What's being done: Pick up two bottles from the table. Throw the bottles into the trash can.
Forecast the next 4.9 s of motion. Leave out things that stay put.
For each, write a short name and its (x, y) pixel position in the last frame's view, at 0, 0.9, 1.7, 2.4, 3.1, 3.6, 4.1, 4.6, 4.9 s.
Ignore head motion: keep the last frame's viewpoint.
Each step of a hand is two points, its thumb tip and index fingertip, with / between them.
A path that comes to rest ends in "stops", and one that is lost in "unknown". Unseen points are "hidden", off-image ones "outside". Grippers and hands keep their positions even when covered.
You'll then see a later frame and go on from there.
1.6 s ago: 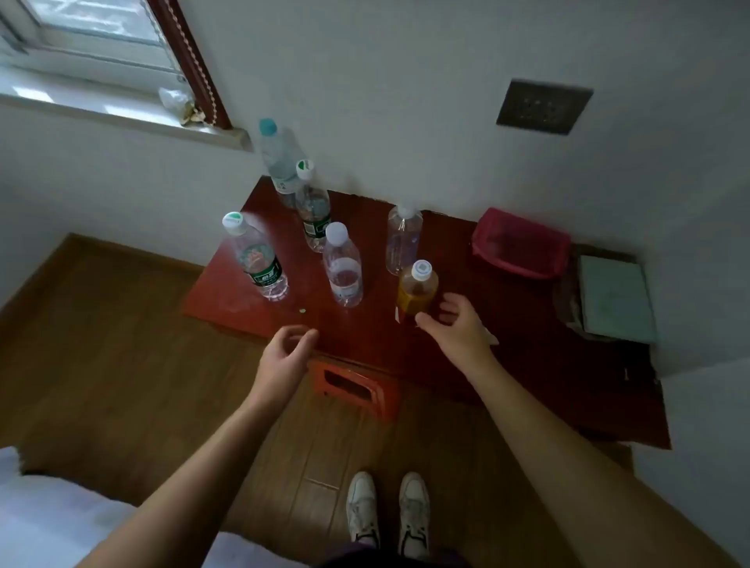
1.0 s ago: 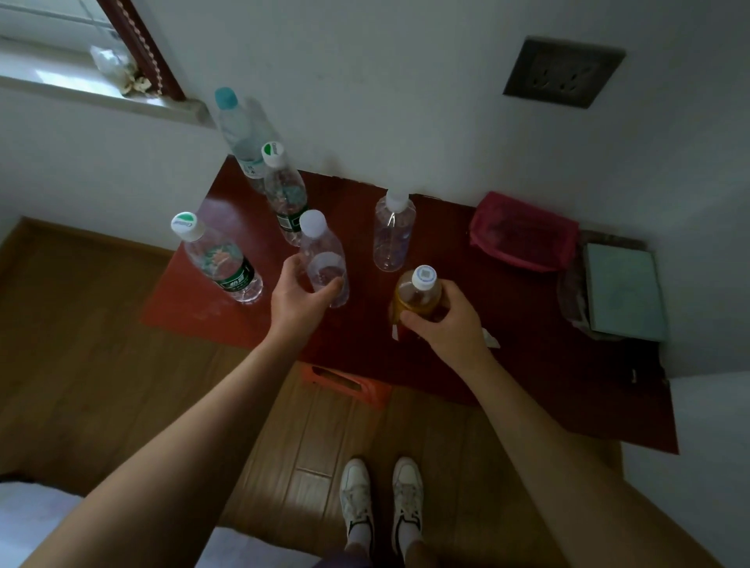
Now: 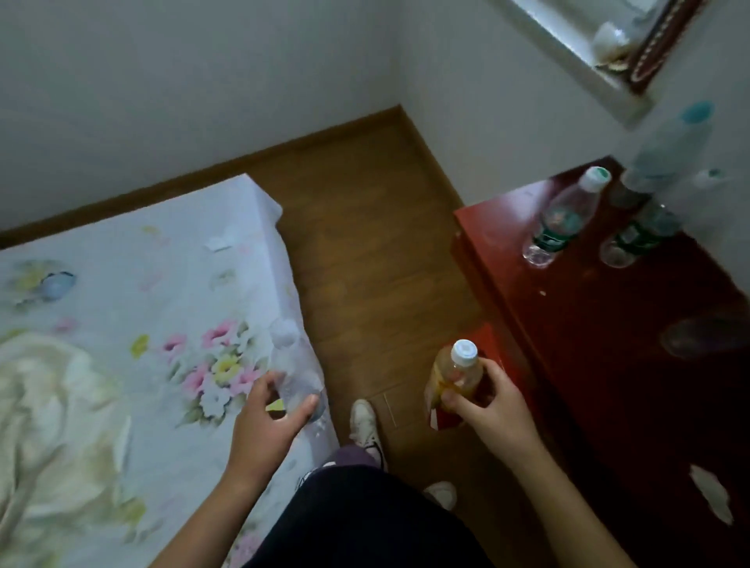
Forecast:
clear bottle with pale label: (296, 370) (278, 165) (192, 91) (141, 15) (52, 69) outside outside outside outside
amber tea bottle with yellow label: (451, 383) (407, 201) (270, 59) outside (80, 28) (16, 44) outside outside outside
left hand: (314, 397)/(293, 374) (291, 181)/(278, 172) (208, 102)/(192, 106) (158, 26)/(145, 31) (72, 71)/(60, 86) outside outside outside outside
right hand: (439, 396)/(456, 368) (398, 207)/(406, 185) (263, 52)/(265, 45) outside (61, 0)/(68, 23) (2, 32)/outside outside outside outside

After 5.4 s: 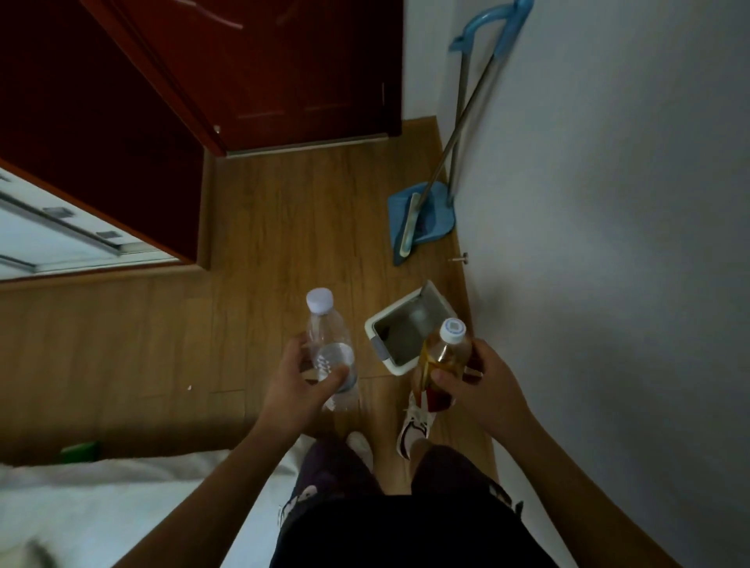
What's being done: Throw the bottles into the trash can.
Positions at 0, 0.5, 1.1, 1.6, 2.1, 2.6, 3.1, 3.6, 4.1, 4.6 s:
clear bottle with pale label: (332, 349) (369, 317) (388, 315) (392, 324) (397, 330) hidden hidden hidden hidden hidden
amber tea bottle with yellow label: (442, 363) (434, 326) (420, 329) (426, 342) (419, 343) (419, 343) hidden hidden hidden hidden
left hand: (347, 370)/(323, 339) (379, 337)/(361, 315) (396, 325)/(381, 304) (399, 335)/(389, 320) (378, 352)/(374, 354) (310, 364)/(312, 378) outside outside outside outside
right hand: (430, 375)/(447, 342) (425, 327)/(437, 308) (406, 330)/(422, 315) (417, 339)/(429, 333) (432, 366)/(433, 364) (455, 376)/(455, 376) (360, 387)/(362, 392) outside outside outside

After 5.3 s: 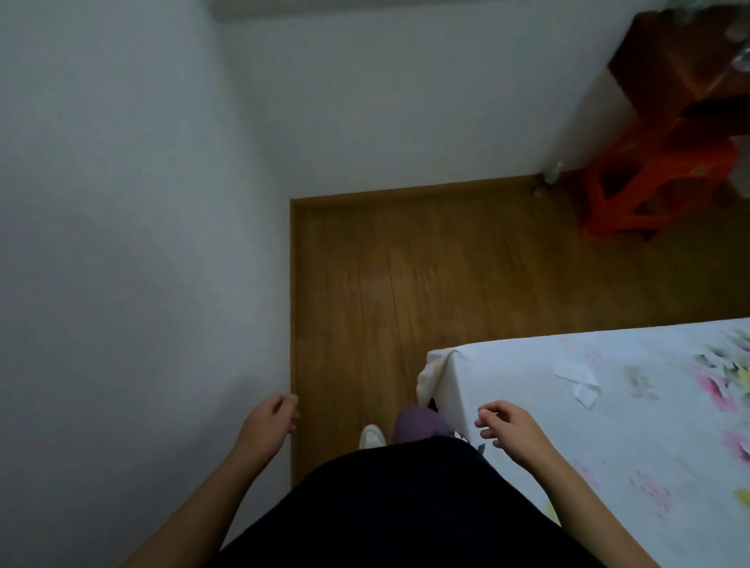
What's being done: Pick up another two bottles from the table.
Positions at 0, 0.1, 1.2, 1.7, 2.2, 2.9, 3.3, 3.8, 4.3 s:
left hand: (293, 397)/(301, 410) (302, 364)/(310, 375) (393, 143)/(389, 153) (528, 128)/(519, 136) (590, 103)/(583, 107) outside outside outside outside
right hand: (483, 413)/(478, 417) (485, 401)/(480, 406) (496, 197)/(492, 200) (558, 250)/(552, 249) (694, 163)/(686, 169) outside outside outside outside

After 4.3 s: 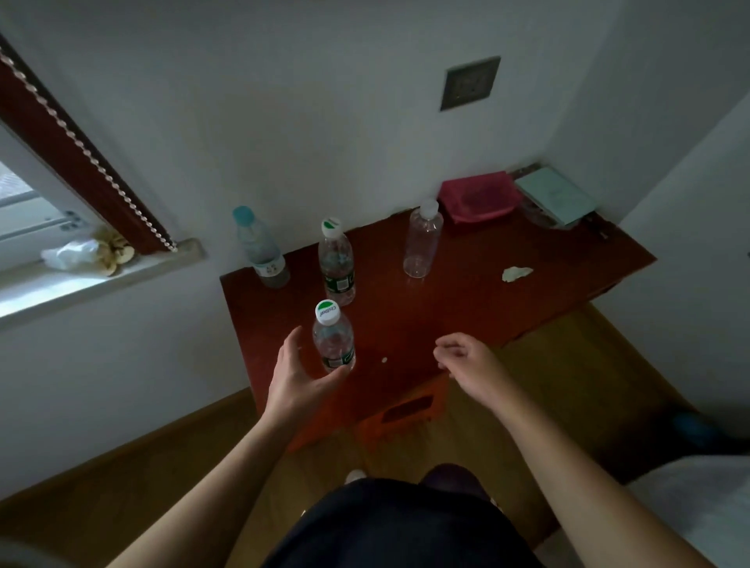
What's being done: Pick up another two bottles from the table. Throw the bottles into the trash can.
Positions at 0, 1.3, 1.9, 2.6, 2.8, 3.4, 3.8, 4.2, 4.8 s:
water bottle with green label: (334, 340) (231, 477) outside outside outside outside hidden hidden hidden
clear unlabeled bottle with white cap: (422, 240) (332, 324) (215, 562) outside outside outside outside hidden hidden
left hand: (353, 367)/(302, 326) (268, 453)/(221, 473) outside outside outside outside unknown
right hand: (435, 348)/(433, 344) (329, 345)/(323, 315) outside outside outside outside outside unknown

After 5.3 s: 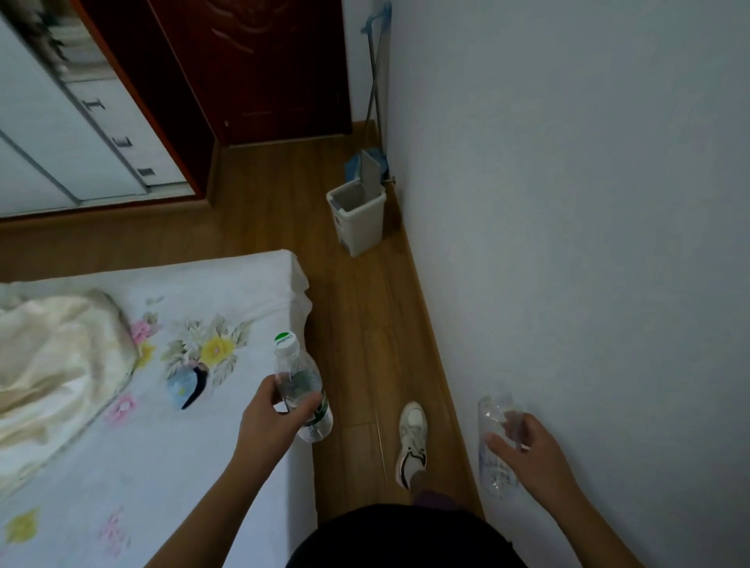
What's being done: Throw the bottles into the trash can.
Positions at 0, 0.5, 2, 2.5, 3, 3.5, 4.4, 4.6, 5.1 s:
water bottle with green label: (302, 388) (258, 334) (304, 155) (337, 196) (346, 217) (353, 222) (353, 222) (353, 222) hidden
clear unlabeled bottle with white cap: (500, 440) (400, 260) (353, 120) (358, 168) (358, 186) (359, 192) (359, 192) (359, 192) hidden
left hand: (317, 396)/(295, 378) (276, 305)/(254, 304) (312, 106)/(301, 101) (340, 160)/(333, 153) (345, 181)/(342, 180) (338, 188)/(337, 191) (285, 137)/(288, 138) (273, 135)/(276, 136) (220, 158)/(227, 165)
right hand: (483, 444)/(497, 425) (389, 258)/(400, 250) (344, 112)/(354, 120) (350, 166)/(360, 167) (350, 185)/(360, 183) (363, 196)/(365, 195) (356, 143)/(358, 151) (344, 138)/(345, 142) (282, 139)/(283, 141)

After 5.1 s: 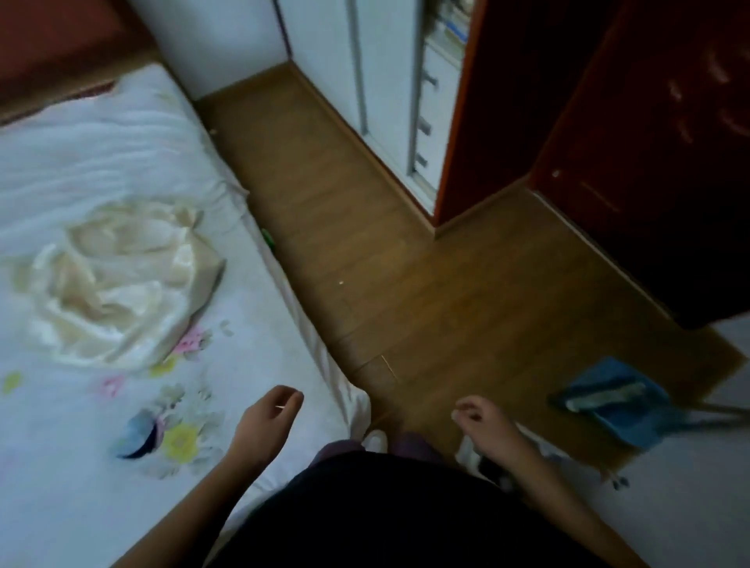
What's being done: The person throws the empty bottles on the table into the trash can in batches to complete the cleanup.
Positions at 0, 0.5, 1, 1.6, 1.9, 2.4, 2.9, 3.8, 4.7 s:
left hand: (301, 392)/(304, 403) outside outside outside outside outside outside outside outside
right hand: (450, 412)/(454, 409) (358, 442)/(360, 437) (236, 551)/(242, 538) outside outside outside outside outside outside

